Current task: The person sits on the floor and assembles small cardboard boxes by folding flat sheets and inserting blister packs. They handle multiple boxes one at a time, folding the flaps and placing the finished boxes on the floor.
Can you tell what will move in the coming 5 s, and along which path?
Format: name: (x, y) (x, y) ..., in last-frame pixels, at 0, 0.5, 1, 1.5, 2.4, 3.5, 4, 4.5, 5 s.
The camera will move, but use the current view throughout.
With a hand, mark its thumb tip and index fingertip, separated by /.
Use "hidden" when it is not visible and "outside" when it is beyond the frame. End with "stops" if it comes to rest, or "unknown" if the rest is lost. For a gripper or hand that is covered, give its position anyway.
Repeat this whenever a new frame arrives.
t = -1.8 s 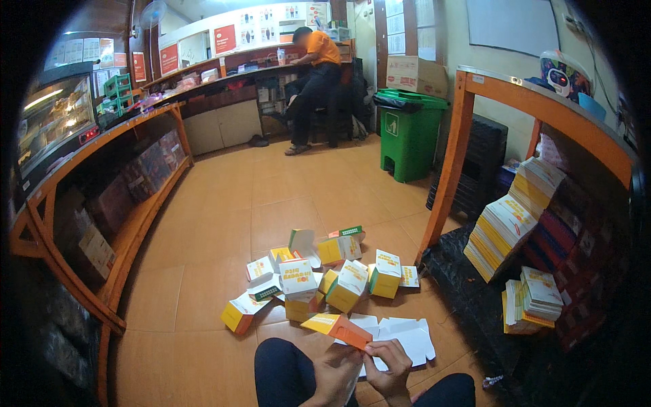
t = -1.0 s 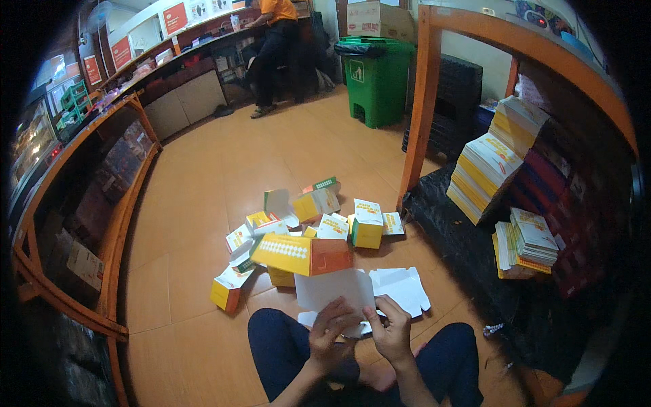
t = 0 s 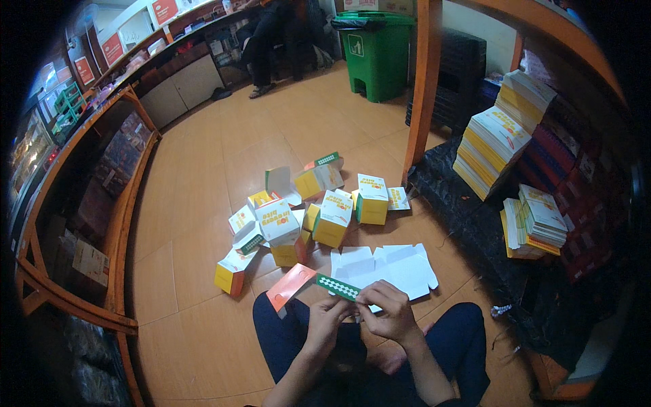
yellow, orange and white cardboard box: (315, 288) (323, 289) (318, 303) (328, 303) (336, 300) (353, 323) (348, 313) (344, 294) (328, 296)
left hand: (347, 298)/(353, 299) (356, 307)/(359, 304) (338, 314)/(338, 304) (342, 318)/(343, 306) (354, 306)/(349, 291) (341, 304)/(335, 298) (349, 311)/(346, 308) (353, 308)/(349, 297) (329, 287)/(327, 285)
right hand: (362, 305)/(361, 298) (368, 295)/(371, 294) (350, 322)/(353, 315) (359, 323)/(360, 315) (369, 318)/(373, 310) (368, 312)/(370, 305) (358, 318)/(359, 309) (357, 307)/(355, 296) (367, 302)/(364, 293)

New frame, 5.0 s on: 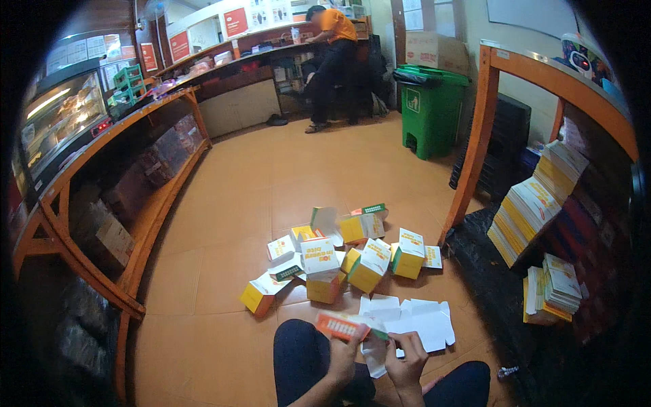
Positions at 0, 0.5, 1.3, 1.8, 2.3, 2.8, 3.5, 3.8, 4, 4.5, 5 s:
yellow, orange and white cardboard box: (357, 334) (342, 328) (341, 346) (336, 341) (380, 340) (372, 335) (364, 337) (364, 334) (361, 334) (391, 333) (389, 344)
left hand: (360, 326)/(357, 324) (370, 341)/(360, 329) (374, 357)/(370, 343) (385, 354)/(378, 338) (377, 366)/(386, 344) (380, 357)/(381, 339) (381, 349)/(378, 336) (382, 345)/(378, 337) (374, 344)/(376, 340) (385, 371)/(389, 360) (377, 358)/(368, 330)
right hand: (391, 345)/(391, 337) (394, 343)/(397, 341) (388, 346)/(388, 342) (369, 345)/(375, 333) (381, 348)/(388, 334) (401, 339)/(400, 334) (398, 343)/(400, 339) (390, 348)/(392, 347) (385, 352)/(389, 344) (423, 331)/(419, 323) (404, 338)/(404, 335)

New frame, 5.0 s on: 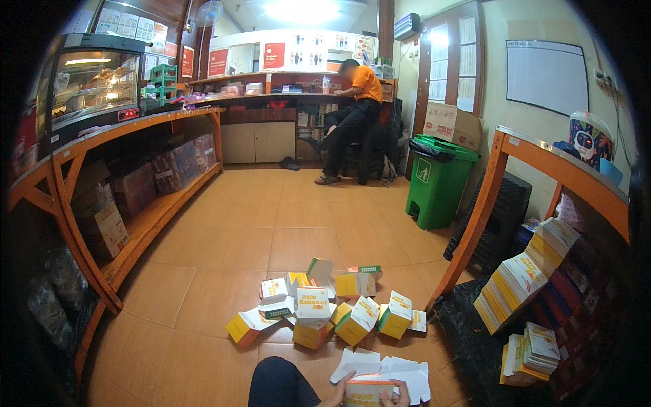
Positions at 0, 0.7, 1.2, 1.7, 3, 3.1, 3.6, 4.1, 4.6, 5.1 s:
yellow, orange and white cardboard box: (368, 393) (334, 388) (373, 376) (356, 384) (385, 324) stops
white cardboard box sheet with printed panels: (389, 370) (389, 370) (389, 370) (389, 370) (385, 371) (383, 370) (368, 376) (359, 384) (354, 382) (352, 378)
left hand: (355, 404)/(350, 378) (324, 370)/(324, 364) (356, 406)/(359, 391) (318, 390)/(308, 347) (308, 376)/(319, 370) (310, 375)/(320, 371) (346, 400)/(356, 391) (344, 389)/(348, 387) (342, 390)/(344, 386) (346, 385)/(345, 373)
right hand: (384, 389)/(384, 386) (348, 403)/(355, 386) (393, 382)/(389, 382) (363, 387)/(375, 373) (336, 397)/(352, 388) (342, 396)/(352, 392) (368, 389)/(370, 394) (349, 403)/(351, 400) (356, 393)/(361, 379) (353, 390)/(356, 380)

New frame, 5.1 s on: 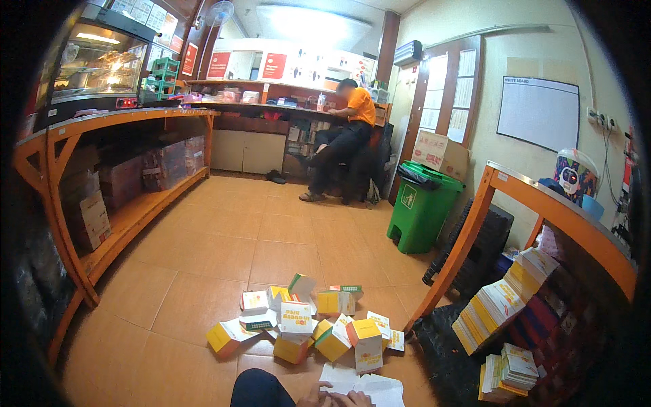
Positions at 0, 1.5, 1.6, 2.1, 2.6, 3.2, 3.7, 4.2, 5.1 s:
white cardboard box sheet with printed panels: (344, 391) (358, 385) (361, 384) (348, 382) (342, 383) (347, 384) (330, 376) (346, 363) (315, 395)
left hand: (328, 400)/(327, 388) (358, 403)/(355, 398) (361, 404)/(359, 398) outside/(363, 392) (343, 400)/(341, 394) (349, 406)/(351, 397) (338, 389)/(332, 380) outside/(355, 403) (337, 401)/(340, 400)
right hand: (336, 404)/(338, 394) (370, 402)/(373, 403) (372, 402)/(375, 401) (365, 403)/(376, 389) (372, 404)/(377, 398) (369, 404)/(374, 398) outside/(356, 392) (371, 397)/(373, 394) (355, 403)/(356, 395)

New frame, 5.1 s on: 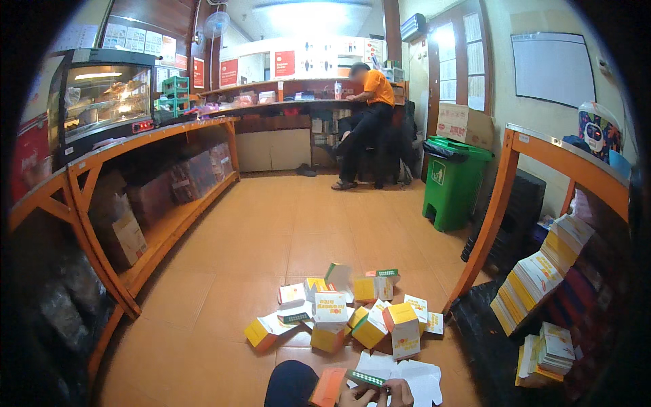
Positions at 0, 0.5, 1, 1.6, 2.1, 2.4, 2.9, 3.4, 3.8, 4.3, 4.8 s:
white cardboard box sheet with printed panels: (345, 384) (348, 390) (345, 391) (345, 382) (347, 363) (347, 367) (345, 359) (354, 361) (346, 375) (357, 370) (358, 369)
left hand: (371, 390)/(375, 389) (370, 397)/(371, 395) (365, 403)/(364, 396) (362, 403)/(362, 396) (366, 396)/(365, 393) (369, 399)/(369, 396) (364, 398)/(367, 398) (364, 397)/(362, 394) (360, 390)/(361, 393) (371, 395)/(371, 394) (372, 397)/(373, 391)
right hand: (386, 392)/(386, 383) (390, 397)/(391, 393) (383, 401)/(386, 397) (383, 397)/(389, 397) (385, 388)/(390, 390) (380, 389)/(386, 389) (381, 388)/(387, 389) (379, 382)/(385, 384) (371, 379)/(377, 379) (382, 381)/(388, 382) (386, 381)/(393, 382)

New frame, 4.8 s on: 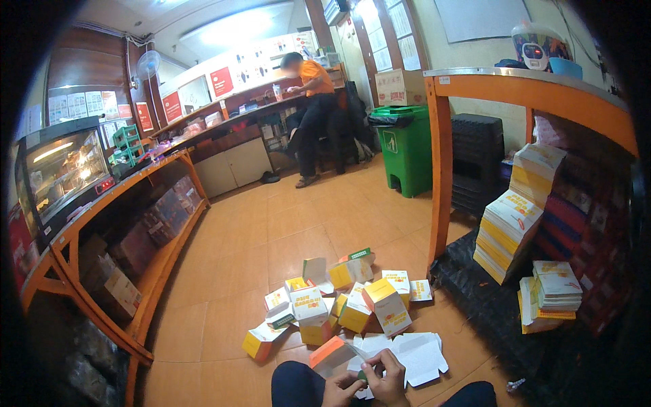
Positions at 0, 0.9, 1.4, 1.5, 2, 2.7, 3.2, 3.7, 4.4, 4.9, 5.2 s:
white cardboard box sheet with printed panels: (339, 356) (335, 354) (320, 365) (321, 364) (316, 364) (350, 358) (343, 364) (345, 371) (342, 365) (342, 363) (330, 350)
left hand: (365, 380)/(365, 374) (355, 376)/(358, 377) (345, 382)/(346, 374) (344, 381)/(344, 373) (342, 374)/(344, 371) (326, 359)/(333, 356) (330, 353)/(337, 351) (339, 369)/(336, 367) (352, 372)/(349, 370) (350, 373)/(349, 367) (336, 366)/(333, 360)
right hand: (366, 363)/(374, 363) (364, 364)/(371, 364) (352, 374)/(354, 370) (351, 374)/(353, 371) (349, 376)/(351, 362) (371, 363)/(377, 359) (363, 370)/(360, 365) (371, 369)/(373, 367) (361, 374)/(364, 368) (358, 373)/(361, 371) (337, 376)/(340, 362)

